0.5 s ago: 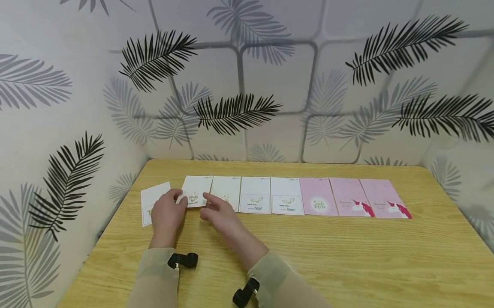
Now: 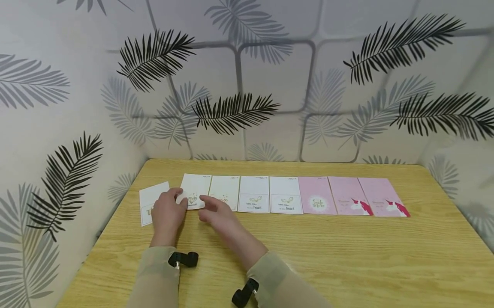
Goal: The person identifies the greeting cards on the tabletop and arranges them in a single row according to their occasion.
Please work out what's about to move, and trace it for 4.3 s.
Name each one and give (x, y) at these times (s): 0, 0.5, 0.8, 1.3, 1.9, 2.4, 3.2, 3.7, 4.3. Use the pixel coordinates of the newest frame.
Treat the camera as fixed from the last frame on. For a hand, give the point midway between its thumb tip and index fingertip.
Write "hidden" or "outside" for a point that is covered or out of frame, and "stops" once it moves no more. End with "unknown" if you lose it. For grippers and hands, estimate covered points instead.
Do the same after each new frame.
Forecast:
left hand: (189, 192) (192, 194) (192, 194) (190, 192) (166, 197) (162, 200) (153, 210) (153, 210) (145, 199)
right hand: (204, 201) (204, 201) (204, 201) (203, 201) (194, 205) (187, 213) (188, 213) (189, 213) (191, 207)

